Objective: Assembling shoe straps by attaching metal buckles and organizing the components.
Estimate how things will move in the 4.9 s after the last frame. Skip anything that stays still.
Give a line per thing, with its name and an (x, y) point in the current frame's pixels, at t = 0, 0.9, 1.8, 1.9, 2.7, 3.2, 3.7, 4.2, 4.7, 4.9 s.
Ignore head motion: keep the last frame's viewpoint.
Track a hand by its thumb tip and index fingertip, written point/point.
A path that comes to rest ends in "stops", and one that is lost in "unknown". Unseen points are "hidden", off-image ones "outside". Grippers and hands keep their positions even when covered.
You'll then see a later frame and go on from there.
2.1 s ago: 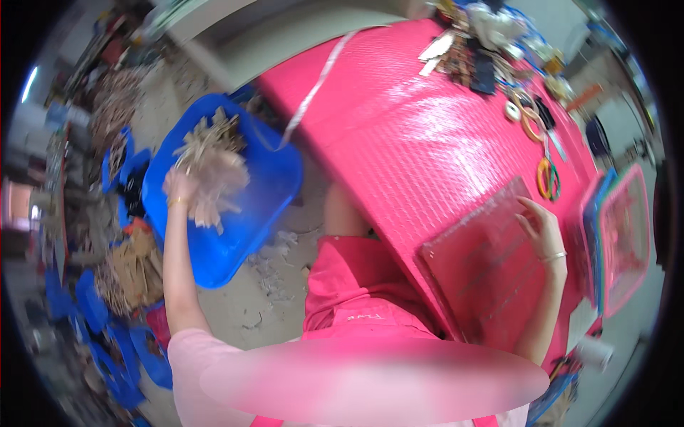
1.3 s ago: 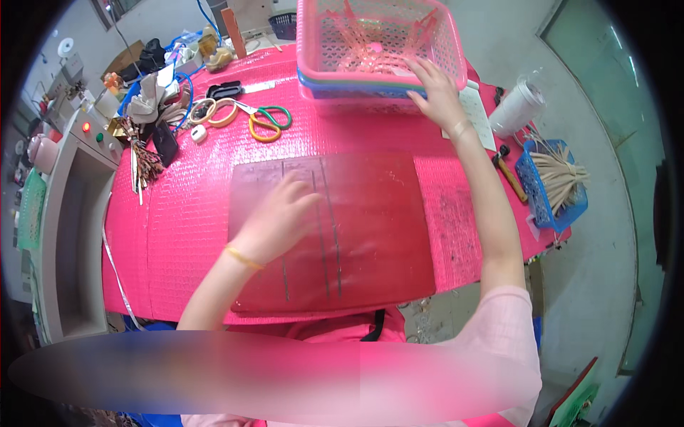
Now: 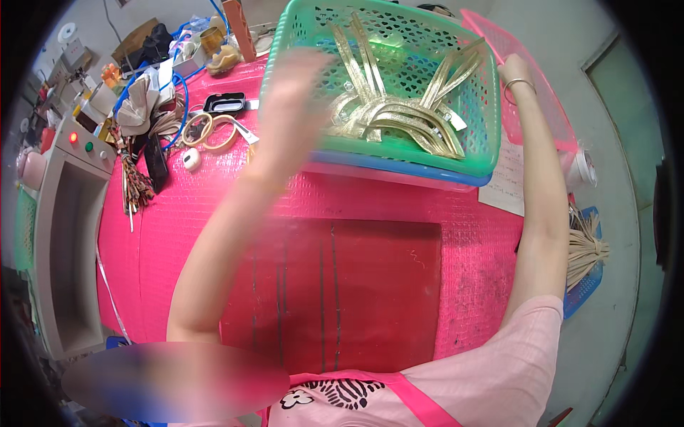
pink plastic basket: (526, 91) (509, 102) (509, 150) stops
bunch of gold and beige straps: (398, 112) (393, 110) (267, 311) (274, 303) (280, 303) (279, 304) (284, 307) (298, 272) (293, 262) (293, 262)
gold and beige buckle strap: hidden hidden hidden hidden hidden hidden hidden (283, 256) (290, 245) (254, 300)
left hand: (336, 105)/(328, 68) (378, 113)/(382, 102) (279, 295)/(287, 281) (275, 298)/(283, 286) (267, 303)/(271, 293) (266, 301)/(267, 291) (269, 338)/(279, 294) (229, 272)/(227, 256) (244, 243)/(254, 236) (201, 268)/(200, 255)
right hand: (503, 66)/(506, 65) (492, 56)/(488, 39) (311, 311)/(312, 298) (289, 298)/(295, 285) (288, 288)/(292, 278) (287, 284)/(284, 271) (433, 350)/(423, 326) (325, 281)/(322, 267) (329, 267)/(334, 254) (331, 349)/(320, 338)

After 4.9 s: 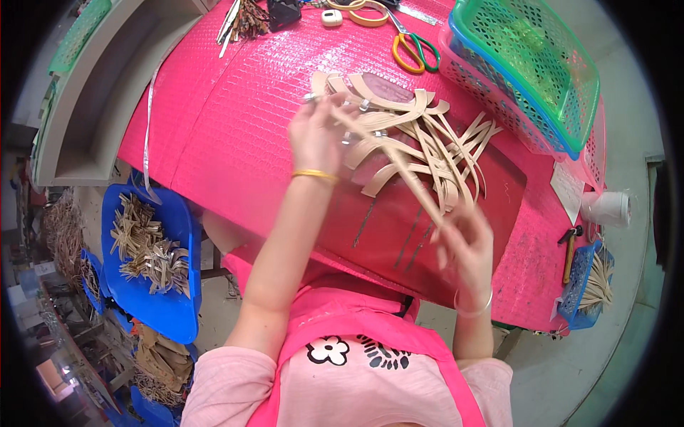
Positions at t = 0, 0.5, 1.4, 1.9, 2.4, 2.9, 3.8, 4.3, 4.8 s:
gold and beige buckle strap: (385, 147) (333, 193) (299, 186) (294, 183) (293, 179) (306, 128) (288, 144) stops
left hand: (326, 98)/(326, 88) (273, 149)/(281, 128) (267, 187)/(274, 147) (263, 190)/(274, 151) (258, 187)/(273, 149) (293, 151)/(309, 137) (265, 161)/(290, 146) (262, 175)/(290, 180) (265, 179)/(254, 162)
right hand: (445, 229)/(437, 213) (353, 204)/(334, 201) (289, 186)/(290, 179) (290, 184)/(288, 178) (284, 191)/(276, 171) (320, 155)/(306, 124) (297, 220)/(281, 208) (286, 158)/(291, 153) (283, 167)/(276, 164)

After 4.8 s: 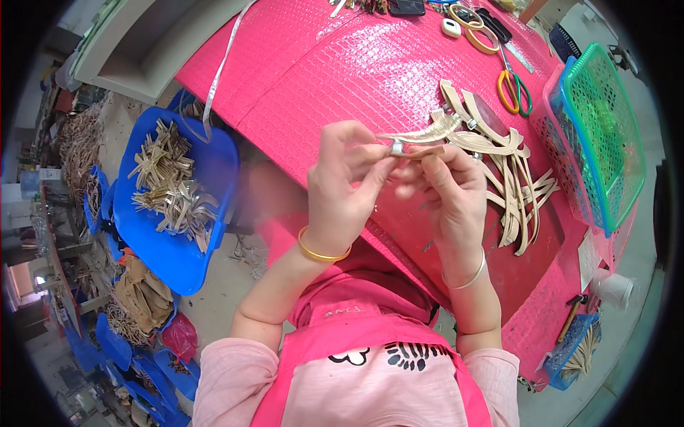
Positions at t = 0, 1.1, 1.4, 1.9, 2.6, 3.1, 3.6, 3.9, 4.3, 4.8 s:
gold and beige buckle strap: (411, 138) (384, 86) (289, 43) stops
gold and beige buckle strap: hidden hidden (488, 152) (447, 113) (427, 159) (405, 181) (396, 166) (390, 166) (390, 169) (391, 142)
left hand: (393, 160)/(387, 137) (379, 94)/(380, 72) (395, 49)/(395, 48) (438, 116)/(447, 110) (376, 81)/(380, 77) (383, 106)/(403, 105) (378, 121)/(397, 110) (384, 140)/(400, 123) (377, 140)/(385, 122) (376, 140)/(369, 100)
right hand: (427, 157)/(417, 150) (441, 98)/(440, 93) (522, 181)/(529, 180) (483, 189)/(501, 171) (438, 291)/(435, 269) (438, 165)/(424, 151) (405, 145)/(403, 145) (407, 146)/(402, 146) (403, 152)/(401, 153) (397, 148)/(396, 148)

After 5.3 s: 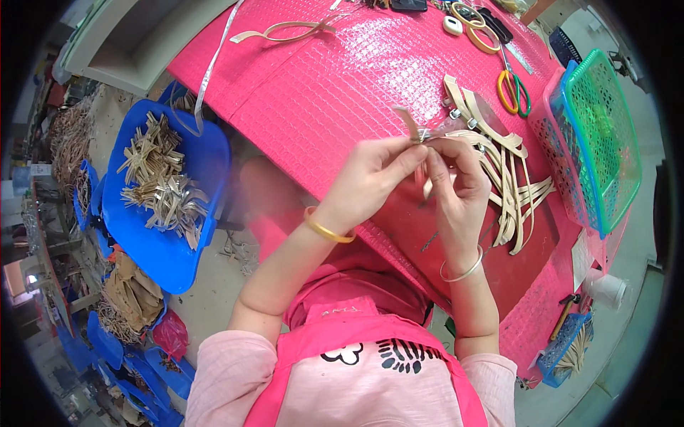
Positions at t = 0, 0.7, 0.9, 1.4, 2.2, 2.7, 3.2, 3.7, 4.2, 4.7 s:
gold and beige buckle strap: (419, 144) (424, 123) (420, 122) (406, 127) (394, 138) (372, 139) (309, 20) (308, 37) (300, 39) (300, 39)
gold and beige buckle strap: hidden hidden hidden hidden hidden hidden hidden (489, 130) (500, 139) (469, 156)
left hand: (418, 150)/(428, 149) (419, 131)/(436, 131) (411, 126)/(430, 128) (413, 156)/(415, 142) (402, 150)/(401, 140) (375, 154)/(379, 136) (295, 19)/(297, 14) (284, 29)/(295, 13) (499, 145)/(501, 161) (428, 101)/(409, 81)
right hand: (431, 155)/(431, 143) (428, 198)/(423, 177) (426, 200)/(421, 180) (442, 138)/(438, 136) (425, 138)/(423, 140) (384, 117)/(391, 122) (403, 92)/(398, 93) (486, 174)/(481, 173) (533, 181)/(536, 186) (478, 285)/(474, 268)

